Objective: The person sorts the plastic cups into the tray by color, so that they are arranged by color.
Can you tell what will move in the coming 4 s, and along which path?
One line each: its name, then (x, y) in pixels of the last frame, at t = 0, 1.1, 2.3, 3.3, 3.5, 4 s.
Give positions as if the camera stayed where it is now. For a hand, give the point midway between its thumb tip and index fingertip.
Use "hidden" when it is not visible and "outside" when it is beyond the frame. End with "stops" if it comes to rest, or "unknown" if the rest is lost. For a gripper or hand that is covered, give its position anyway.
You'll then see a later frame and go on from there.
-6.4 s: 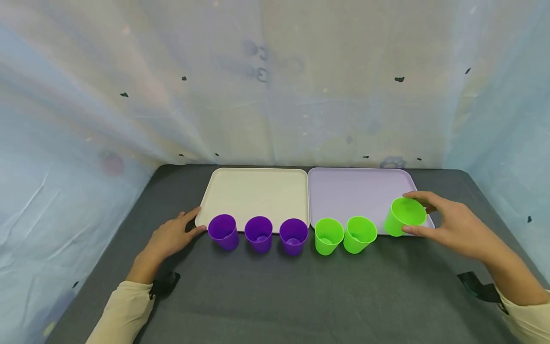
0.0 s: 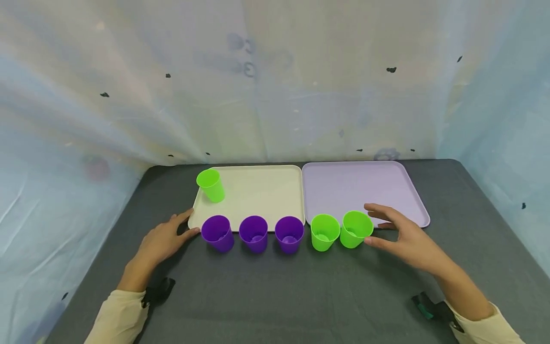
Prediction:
green plastic cup: (356, 229) (356, 228) (370, 221) (351, 200) (339, 195) (310, 182)
right hand: (362, 223) (354, 225) (366, 218) (347, 197) (334, 191) (303, 178)

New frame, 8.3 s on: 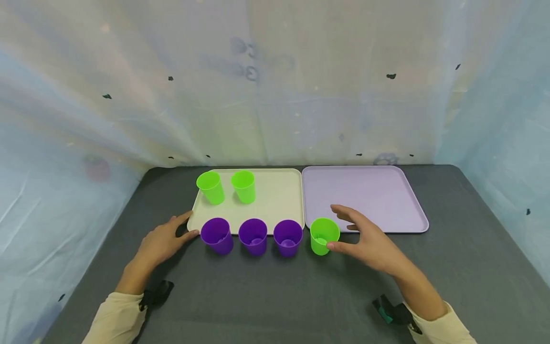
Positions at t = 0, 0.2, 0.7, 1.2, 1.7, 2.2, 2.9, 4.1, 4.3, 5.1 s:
green plastic cup: (324, 236) (324, 236) (324, 236) (323, 236) (324, 236) (325, 236) (327, 232) (311, 206) (309, 203) (286, 188)
right hand: (326, 226) (324, 229) (319, 231) (316, 233) (317, 233) (317, 233) (320, 229) (303, 205) (301, 200) (278, 184)

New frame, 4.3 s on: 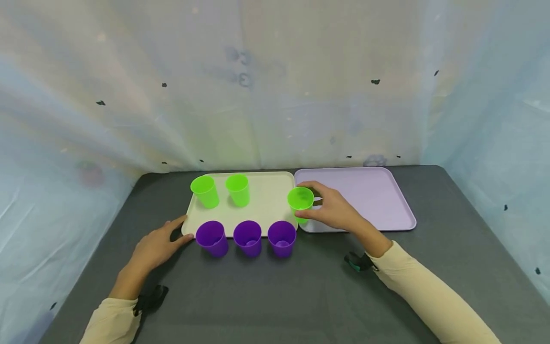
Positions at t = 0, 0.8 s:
green plastic cup: (301, 204) (279, 190)
right hand: (293, 201) (271, 186)

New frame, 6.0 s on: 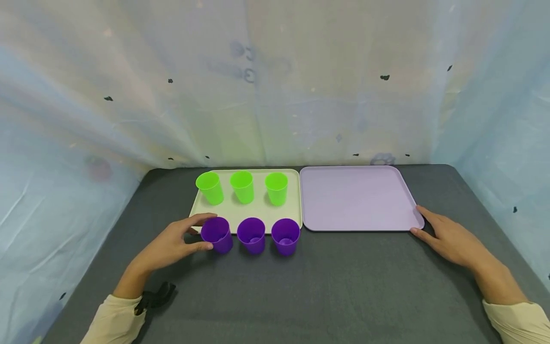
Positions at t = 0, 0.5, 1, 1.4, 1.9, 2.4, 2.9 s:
purple plastic cup: (217, 235) (217, 235) (217, 235) (216, 235) (217, 235) (214, 232) (203, 222)
left hand: (211, 231) (212, 232) (211, 232) (211, 232) (213, 230) (210, 229) (199, 220)

